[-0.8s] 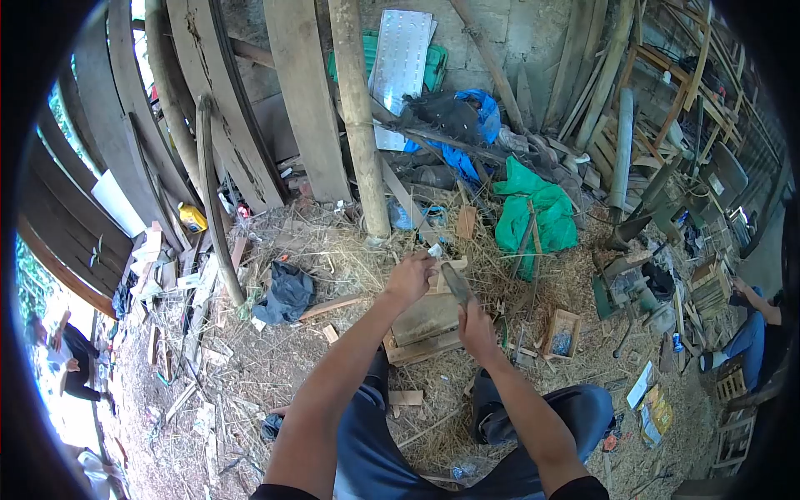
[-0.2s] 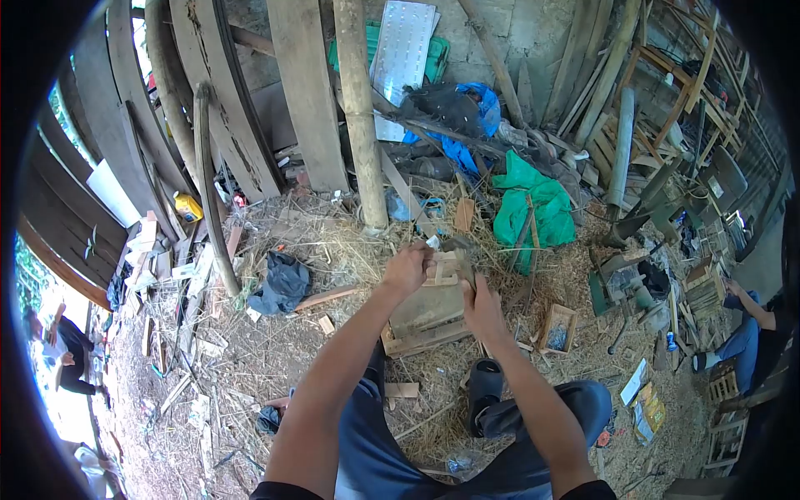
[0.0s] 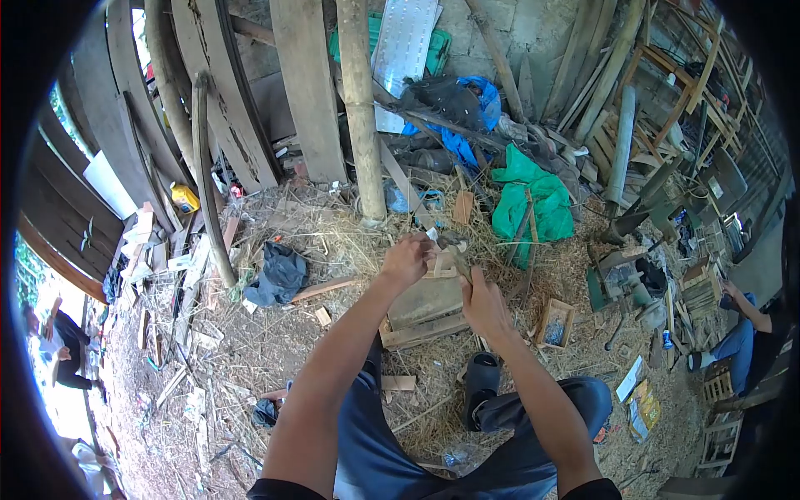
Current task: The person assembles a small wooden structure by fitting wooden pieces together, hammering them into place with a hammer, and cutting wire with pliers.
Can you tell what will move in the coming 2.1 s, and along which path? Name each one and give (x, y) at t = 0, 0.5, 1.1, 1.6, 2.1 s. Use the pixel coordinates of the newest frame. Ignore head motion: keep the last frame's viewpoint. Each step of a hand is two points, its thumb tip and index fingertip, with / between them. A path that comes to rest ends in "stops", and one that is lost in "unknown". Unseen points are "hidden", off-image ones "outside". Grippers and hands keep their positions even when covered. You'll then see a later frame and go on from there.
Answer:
small wooden frame: (440, 262) (441, 262) (441, 262) (435, 242) (485, 280)
flat metal hand tool: (461, 266) (459, 263) (462, 270) (499, 272) hidden
left hand: (424, 255)/(428, 249) (427, 253)/(429, 247) (424, 257)/(431, 249) (419, 221)/(419, 223) (499, 244)/(494, 245)
right hand: (465, 282)/(474, 280) (463, 279)/(471, 279) (461, 282)/(470, 283) (493, 291)/(502, 282) (517, 300)/(515, 297)

